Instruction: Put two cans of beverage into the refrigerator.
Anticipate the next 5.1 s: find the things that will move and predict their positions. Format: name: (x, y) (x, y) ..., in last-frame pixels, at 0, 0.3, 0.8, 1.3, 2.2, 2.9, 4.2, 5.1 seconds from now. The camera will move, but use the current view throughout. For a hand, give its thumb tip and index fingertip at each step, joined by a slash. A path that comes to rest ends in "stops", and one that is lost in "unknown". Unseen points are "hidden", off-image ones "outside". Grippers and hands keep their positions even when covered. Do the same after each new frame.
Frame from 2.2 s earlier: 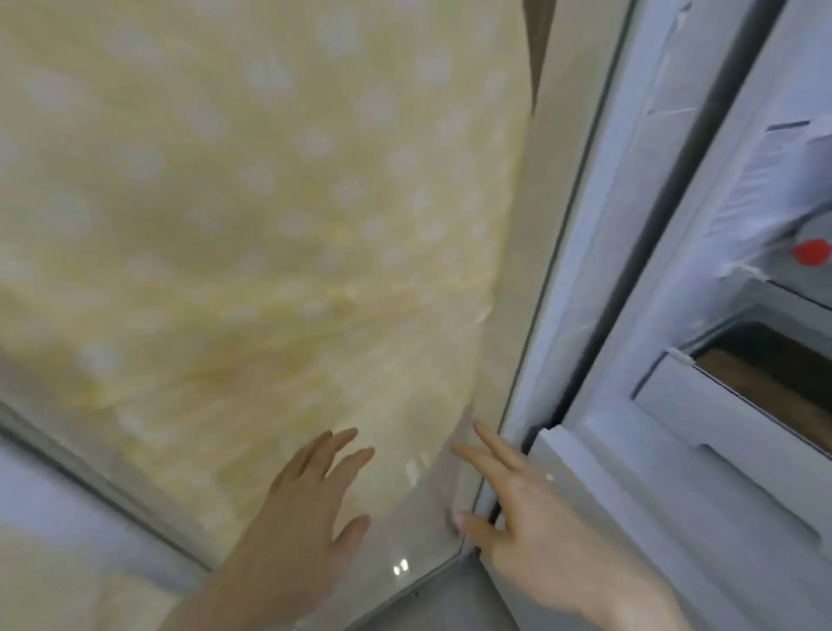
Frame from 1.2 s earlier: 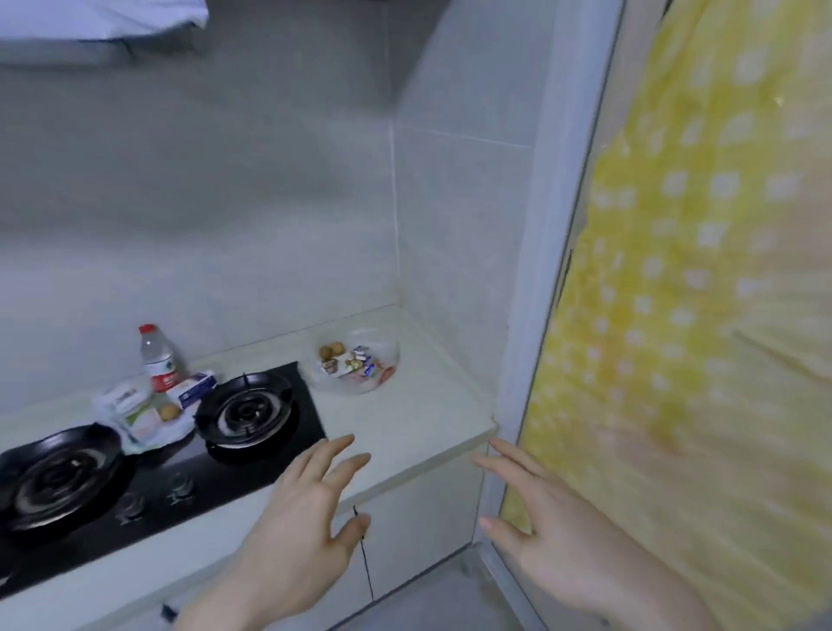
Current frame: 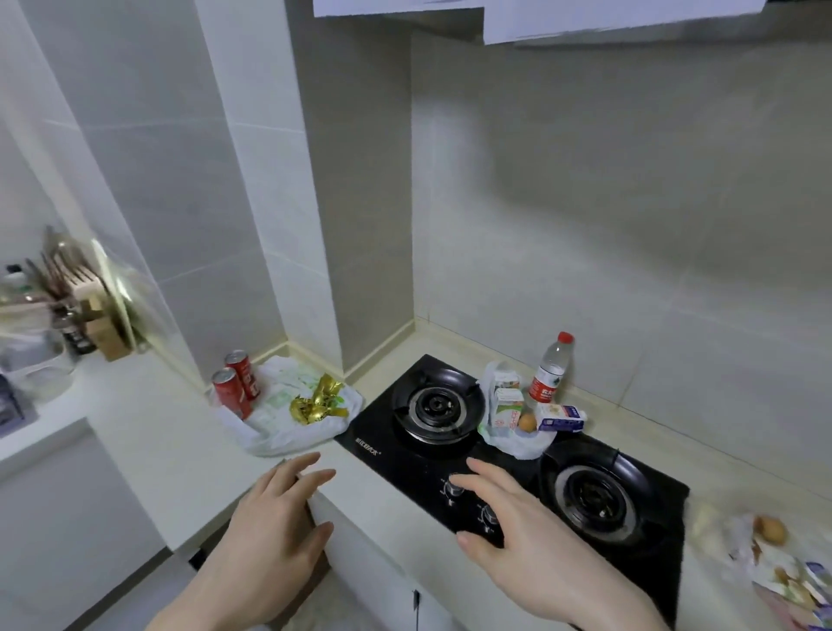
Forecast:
red cola can: (231, 393) (231, 393) (231, 393) (232, 385) (225, 372) (369, 366) hidden hidden
red cola can: (242, 373) (242, 373) (242, 373) (239, 367) (274, 367) (425, 424) hidden hidden
left hand: (331, 528)/(336, 470) (260, 473)/(262, 430) (208, 377)/(213, 361) (228, 374)/(221, 367) (223, 366)/(221, 347) (349, 373)/(361, 337) unknown
right hand: (458, 528)/(448, 469) (373, 468)/(368, 424) (268, 382)/(275, 361) (246, 360)/(232, 333) (254, 357)/(265, 335) (389, 417)/(420, 378) unknown

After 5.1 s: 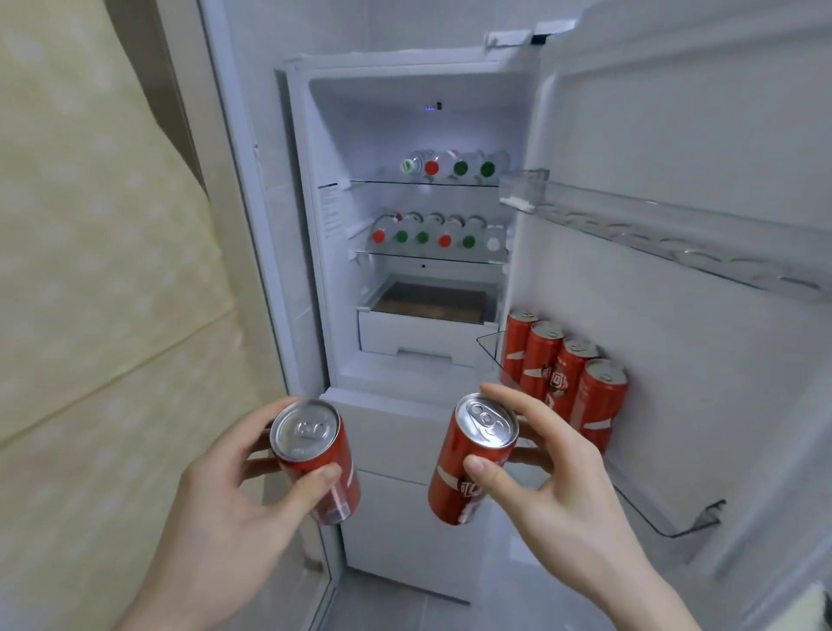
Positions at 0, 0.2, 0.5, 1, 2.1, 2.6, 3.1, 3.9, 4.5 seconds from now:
red cola can: (317, 459) (383, 393) (459, 341) (520, 314) (544, 326) (641, 397) (683, 444) (691, 455) hidden
red cola can: (472, 458) (517, 409) (587, 371) (648, 396) (621, 421) (646, 420) (646, 420) (646, 420) hidden
left hand: (333, 484)/(313, 408) (402, 409)/(379, 351) (479, 341)/(458, 301) (532, 321)/(531, 283) (561, 337)/(563, 293) (666, 408)/(667, 355) (708, 455)/(712, 400) (662, 426)/(651, 366) outside
right hand: (470, 467)/(482, 394) (517, 415)/(528, 352) (594, 376)/(615, 321) (644, 393)/(680, 348) (617, 416)/(653, 376) (636, 490)/(652, 469) (653, 541)/(641, 496) (643, 544)/(621, 475) outside/(251, 628)

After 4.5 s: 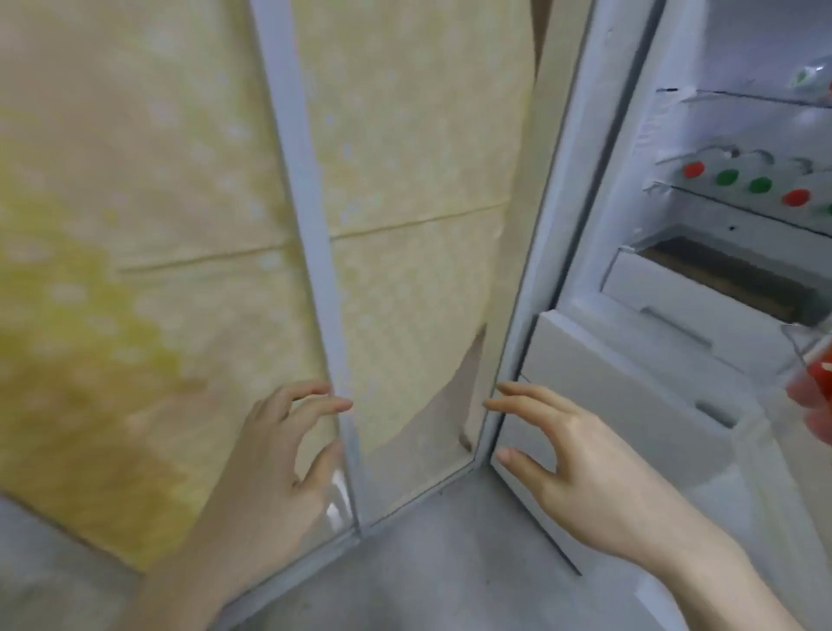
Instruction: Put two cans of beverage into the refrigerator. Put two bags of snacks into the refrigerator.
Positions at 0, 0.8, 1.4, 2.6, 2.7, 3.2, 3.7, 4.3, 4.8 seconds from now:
left hand: (338, 440)/(356, 408) outside unknown
right hand: (496, 444)/(482, 398) outside unknown

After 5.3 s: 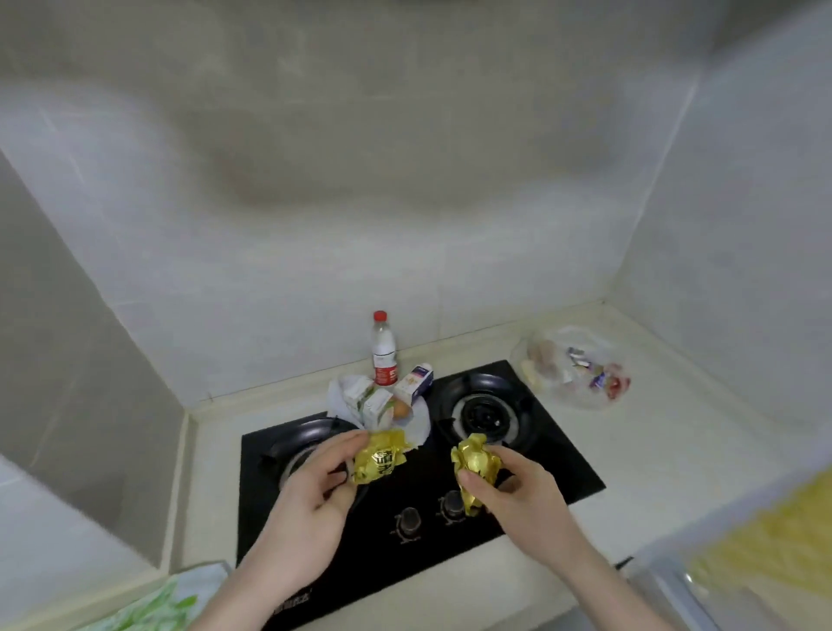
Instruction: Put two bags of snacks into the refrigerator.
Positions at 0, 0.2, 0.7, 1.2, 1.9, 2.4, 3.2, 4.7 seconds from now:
gold foil snack packet: (380, 457) (530, 443) outside outside hidden hidden hidden hidden
gold foil snack packet: (476, 468) (642, 478) outside hidden hidden hidden hidden hidden
left hand: (345, 481)/(375, 438) (498, 456)/(540, 421) outside outside unknown
right hand: (461, 475)/(463, 463) (629, 480)/(629, 470) outside unknown

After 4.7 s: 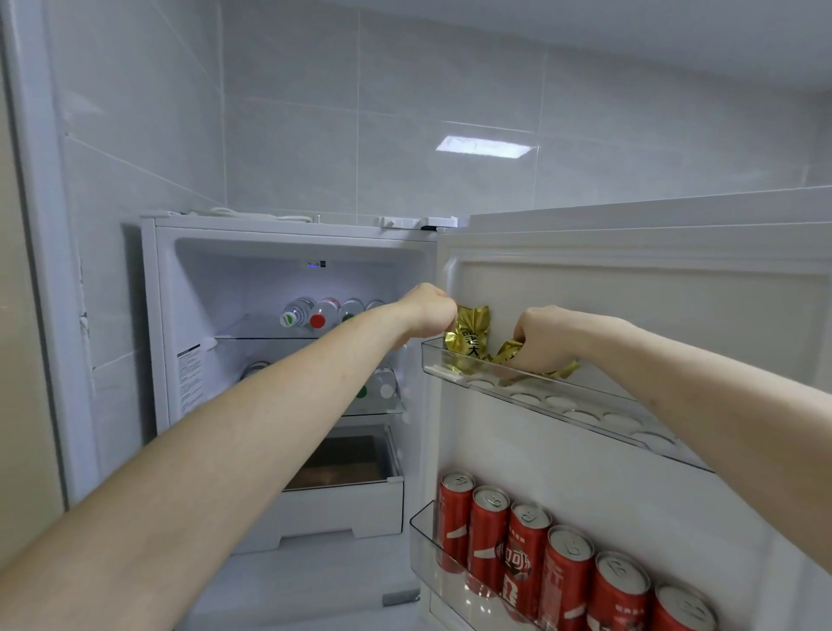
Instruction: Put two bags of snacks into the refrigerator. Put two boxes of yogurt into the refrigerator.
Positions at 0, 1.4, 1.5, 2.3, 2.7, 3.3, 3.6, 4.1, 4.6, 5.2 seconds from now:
left hand: (443, 329)/(456, 322) (157, 603)/(194, 528) outside/(133, 578) unknown
right hand: (491, 374)/(537, 365) (274, 598)/(274, 527) outside/(244, 557) outside unknown

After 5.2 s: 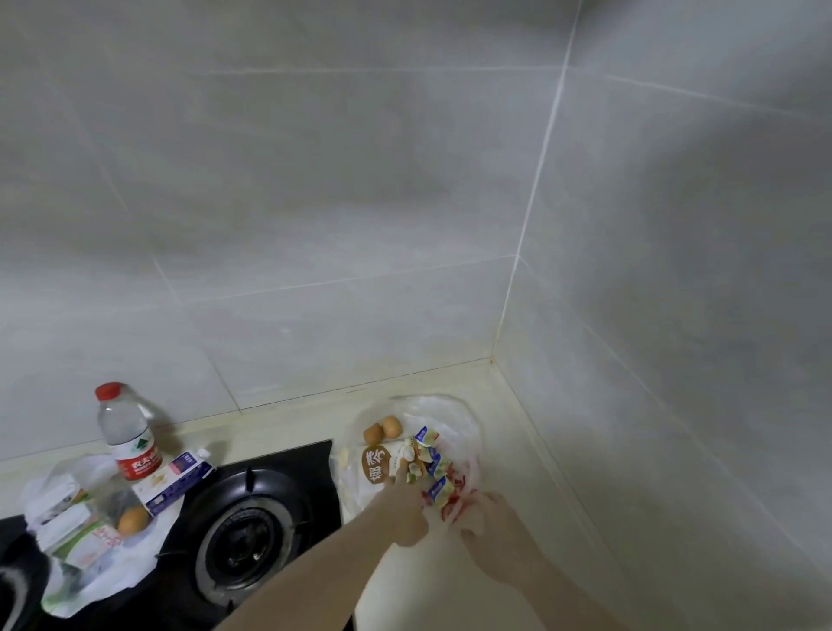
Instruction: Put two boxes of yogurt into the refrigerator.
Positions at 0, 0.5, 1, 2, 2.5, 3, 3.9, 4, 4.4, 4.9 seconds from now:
white and brown yogurt pouch: (385, 462) (385, 462) (386, 451) (416, 458) (388, 570) outside hidden hidden hidden hidden
small blue-labelled tub: (441, 492) (441, 492) (435, 490) (477, 498) outside outside hidden hidden hidden hidden
left hand: (410, 518)/(424, 473) (385, 516)/(394, 478) (382, 482)/(391, 432) (383, 458)/(410, 441) (375, 534)/(401, 555) outside unknown
right hand: (470, 525)/(463, 509) (455, 502)/(449, 487) (440, 493)/(437, 474) (469, 502)/(489, 511) outside unknown

